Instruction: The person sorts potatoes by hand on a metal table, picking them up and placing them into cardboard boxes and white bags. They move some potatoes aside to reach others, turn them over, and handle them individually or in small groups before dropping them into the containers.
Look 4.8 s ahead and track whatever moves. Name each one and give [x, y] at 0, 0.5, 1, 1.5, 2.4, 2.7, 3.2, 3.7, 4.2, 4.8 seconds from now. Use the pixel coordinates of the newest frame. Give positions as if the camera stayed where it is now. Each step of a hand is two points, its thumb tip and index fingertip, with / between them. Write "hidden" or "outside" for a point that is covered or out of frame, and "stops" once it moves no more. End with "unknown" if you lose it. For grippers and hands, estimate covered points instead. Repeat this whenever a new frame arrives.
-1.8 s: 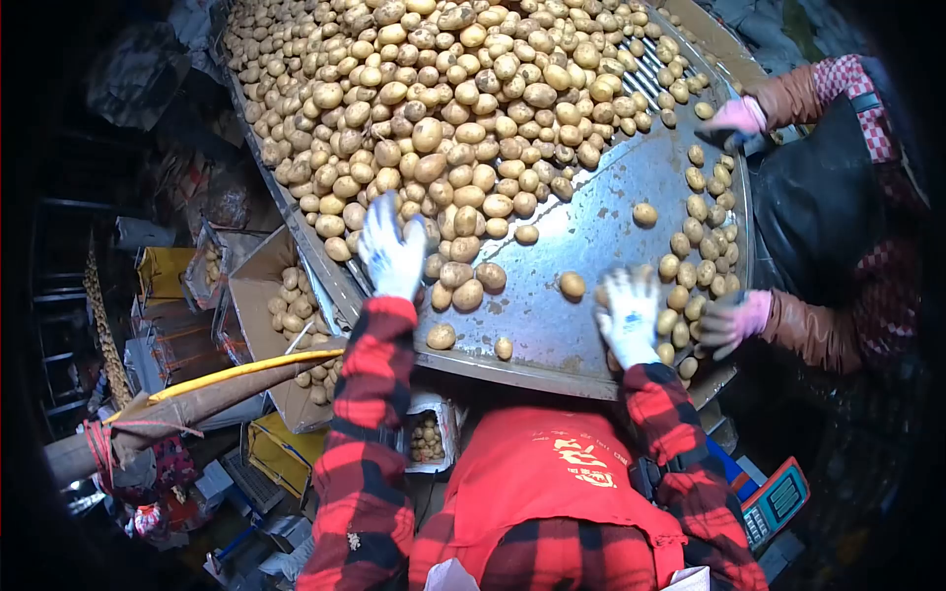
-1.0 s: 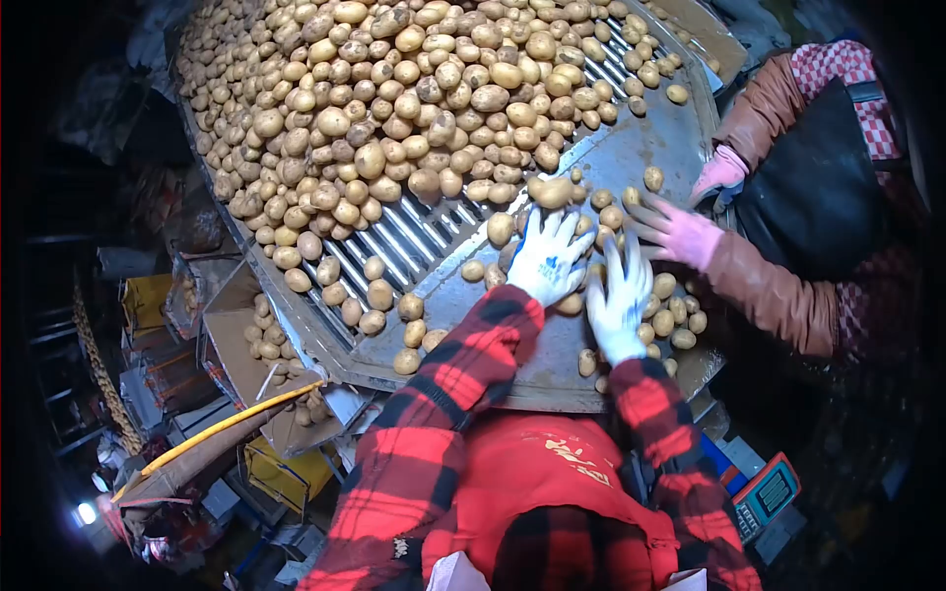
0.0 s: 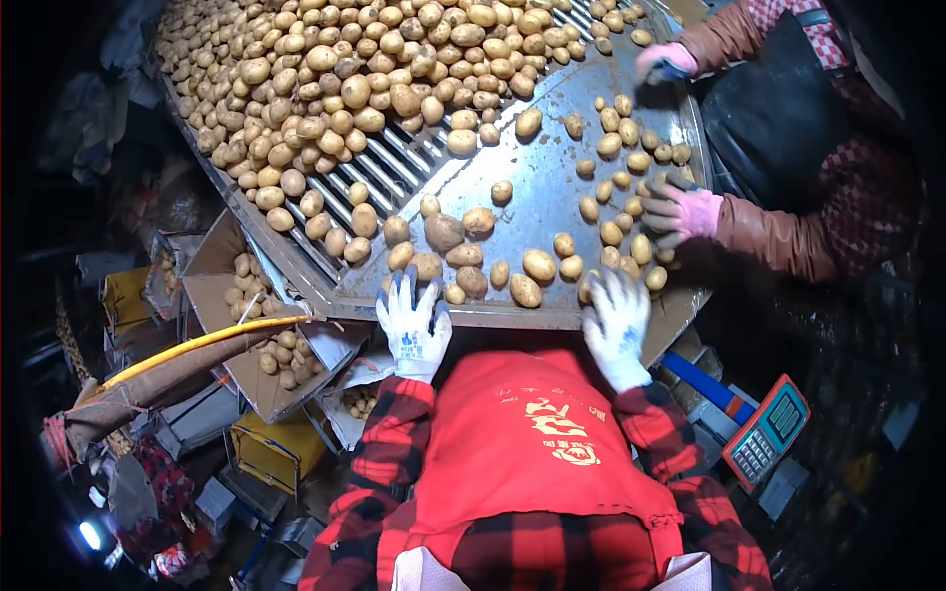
large brown potato: [443, 232] [443, 232] [461, 340] [425, 338] hidden hidden [405, 343] hidden hidden hidden
left hand: [440, 310]/[435, 282] [419, 333]/[417, 308] [438, 322]/[464, 310] [396, 324]/[422, 313] [406, 383]/[423, 368] [373, 385]/[379, 379] [413, 369]/[380, 343] [271, 393]/[276, 385] [273, 368]/[259, 365] [409, 291]/[408, 272]
right hand: [589, 314]/[594, 279] [491, 252]/[484, 213] [459, 368]/[448, 310] [432, 330]/[437, 314] [301, 409]/[262, 393] [370, 397]/[362, 365] [383, 339]/[393, 320] [421, 384]/[410, 357] [467, 316]/[449, 281] [511, 214]/[517, 180]

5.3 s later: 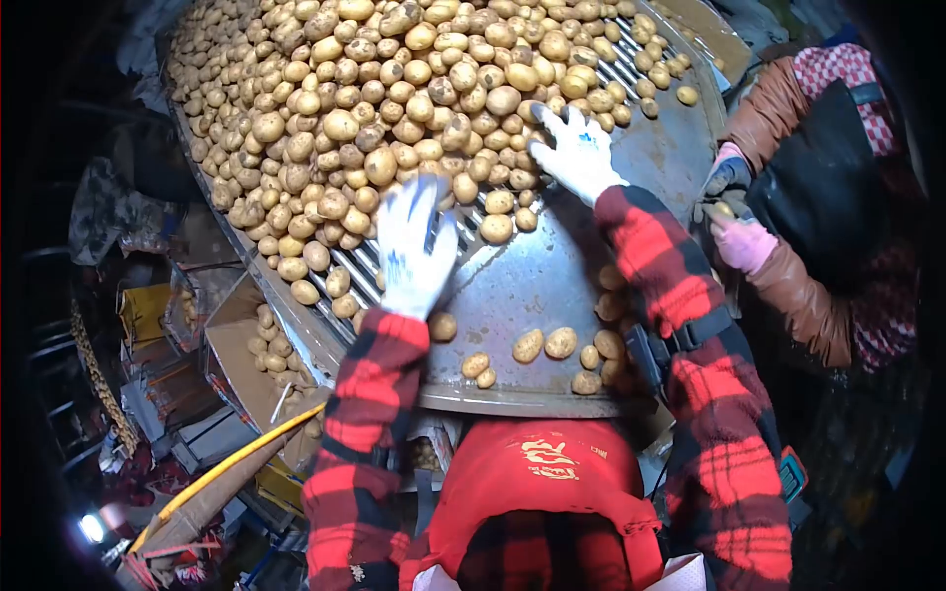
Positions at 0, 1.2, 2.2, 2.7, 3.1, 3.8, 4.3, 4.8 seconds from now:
handful of small potatoes: hidden hidden hidden [496, 399] [444, 392] [434, 431] [463, 441] [410, 468]
left hand: [446, 220]/[433, 183] [409, 289]/[400, 264] [531, 369]/[555, 366] [481, 378]/[511, 366] [423, 373]/[463, 362] [411, 409]/[434, 413] [433, 416]/[468, 419] [383, 453]/[401, 450]
right hand: [535, 148]/[539, 111] [581, 352]/[588, 322] [577, 371]/[579, 349] [533, 357]/[524, 337] [518, 336]/[511, 324] [469, 426]/[455, 407] [528, 358]/[517, 333] [488, 353]/[474, 334]

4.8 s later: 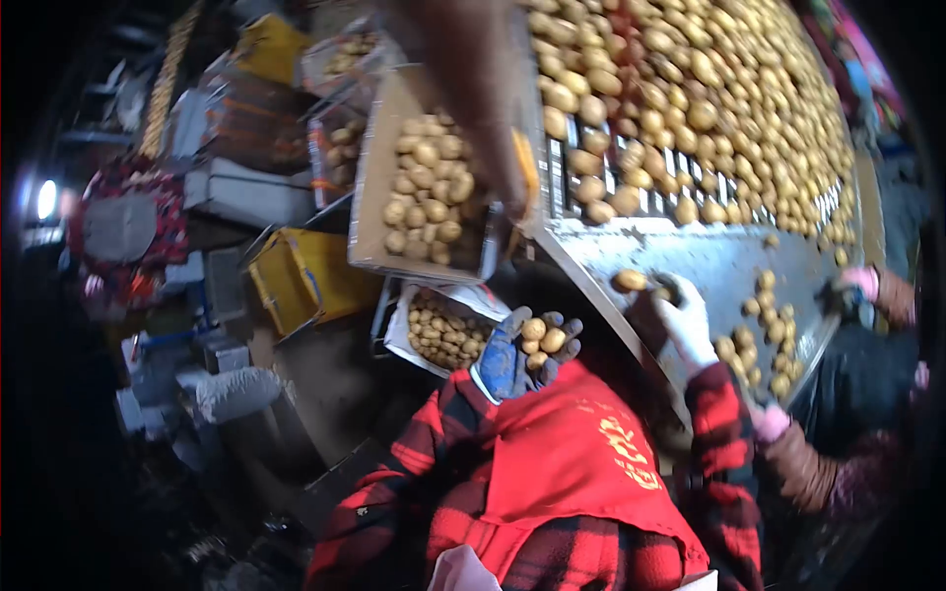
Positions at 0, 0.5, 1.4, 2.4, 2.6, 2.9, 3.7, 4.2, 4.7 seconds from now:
round tan potato: [654, 307] [654, 307] [631, 264] hidden hidden hidden hidden hidden hidden
left hand: [521, 308]/[551, 316] [451, 325]/[450, 304] [406, 187]/[421, 169] [779, 138]/[786, 109] [786, 132]/[786, 108] [780, 163]/[782, 152] [685, 198]/[704, 173] [661, 232]/[676, 207] [697, 278]/[693, 273]
right hand: [660, 296]/[662, 273] [591, 342]/[590, 309] [627, 289]/[639, 270] [769, 194]/[794, 166] [776, 171]/[794, 146] [774, 189]/[788, 174] [685, 234]/[717, 207] [768, 253]/[783, 243] [737, 260]/[751, 250]

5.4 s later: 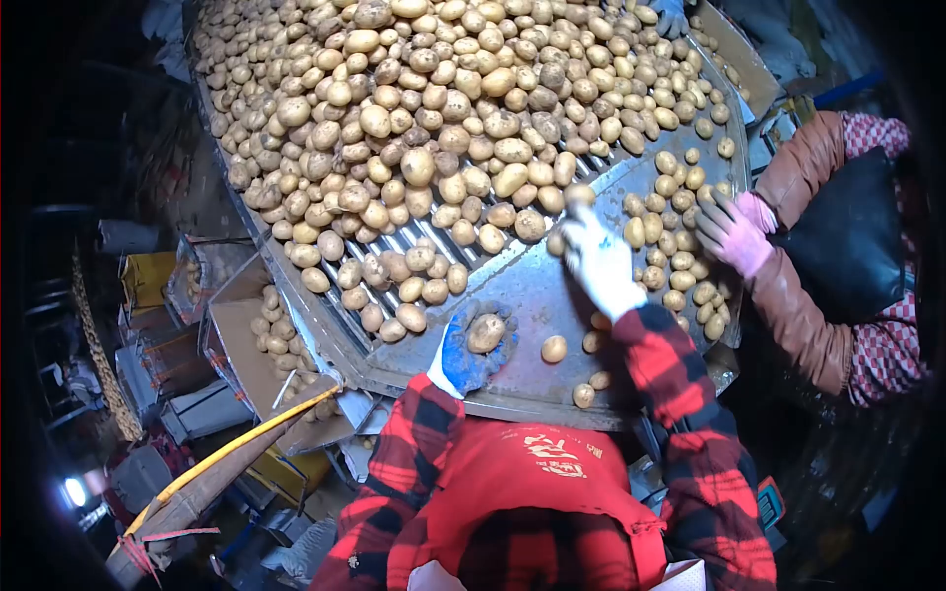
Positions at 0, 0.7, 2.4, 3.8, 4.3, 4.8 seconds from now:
blemished oval potato: [485, 332] [437, 331] [256, 457] hidden hidden hidden
large tan potato: hidden [457, 253] [245, 440] hidden hidden hidden
oval yellow potato: hidden hidden hidden [569, 352] [442, 408] hidden
left hand: [478, 314]/[495, 308] [426, 304]/[437, 265] [247, 455]/[252, 436] [391, 433]/[398, 410] [445, 419]/[457, 383] [267, 413]/[277, 400]
right hand: [564, 240]/[558, 222] [462, 203]/[458, 164] [376, 461]/[377, 452] [597, 423]/[610, 396] [467, 439]/[455, 407] [588, 394]/[590, 367]

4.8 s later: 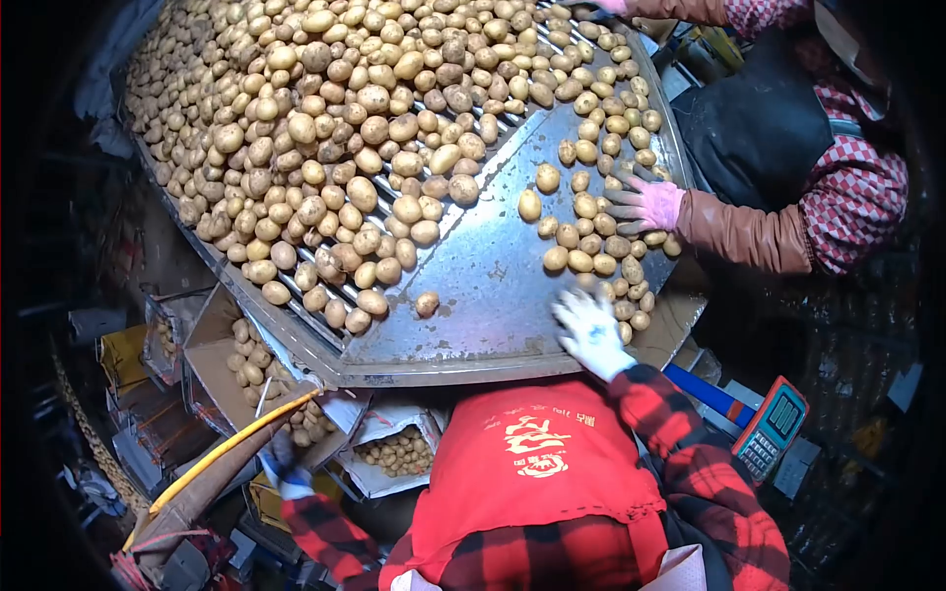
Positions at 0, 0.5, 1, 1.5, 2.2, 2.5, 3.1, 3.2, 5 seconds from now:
large oval yellow potato: hidden hidden hidden hidden [400, 231] [400, 231] [317, 308] [241, 371] hidden
handful of small potatoes: hidden hidden [440, 359] [449, 339] [427, 354] [433, 373] [431, 382] hidden hidden
left hand: [262, 443]/[269, 428] [452, 287]/[483, 281] [442, 344]/[459, 332] [449, 318]/[468, 304] [415, 335]/[432, 312] [423, 351]/[438, 331] [421, 371]/[431, 348] [411, 373]/[424, 355] [410, 313]/[433, 295]
right hand: [563, 337]/[557, 308] [539, 242]/[536, 222] [440, 283]/[418, 263] [390, 188]/[377, 178] [456, 258]/[432, 233] [456, 200]/[450, 182] [317, 337]/[308, 308] [260, 391]/[247, 368] [416, 317]/[408, 287]

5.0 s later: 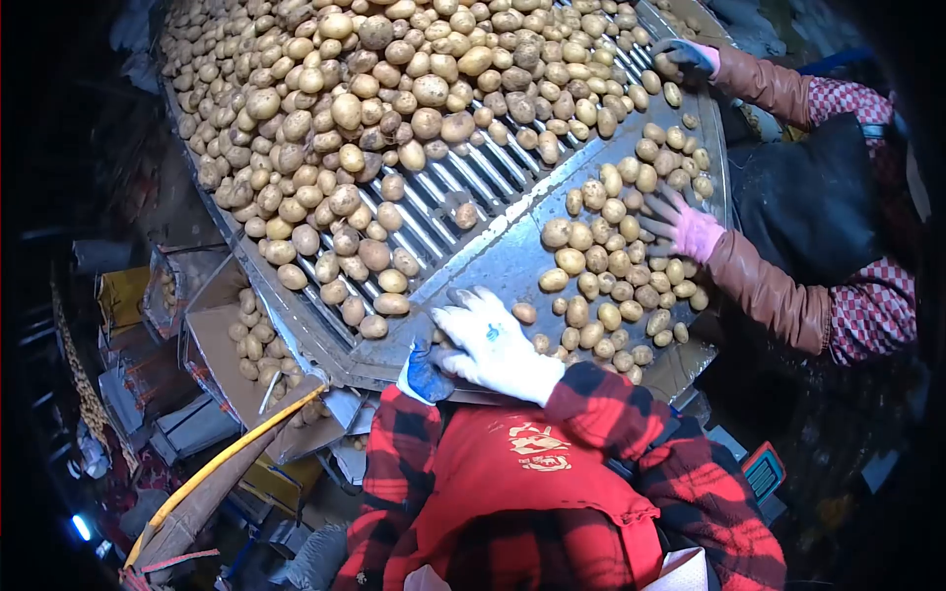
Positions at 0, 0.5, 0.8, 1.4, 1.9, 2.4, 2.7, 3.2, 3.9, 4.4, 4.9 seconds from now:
handful of small potatoes: hidden [438, 374] [465, 375] [439, 367] [442, 308] [434, 354] [445, 385] [407, 430] [375, 465] hidden hidden
left hand: [434, 328]/[459, 310] [417, 349]/[451, 346] [449, 351]/[476, 344] [417, 345]/[451, 335] [405, 295]/[442, 281] [397, 334]/[412, 353] [408, 361]/[431, 367] [397, 430]/[417, 421] [374, 454]/[390, 450] [407, 447]/[411, 433] [351, 436]/[369, 425]
right hand: [444, 343]/[442, 311] [551, 358]/[546, 333] [573, 208]/[583, 175] [488, 144]/[483, 123] [479, 340]/[471, 311] [584, 304]/[588, 269] [603, 281]/[609, 271] [296, 446]/[283, 430] [498, 439]/[490, 421] [589, 244]/[594, 215] [567, 341]/[564, 317]

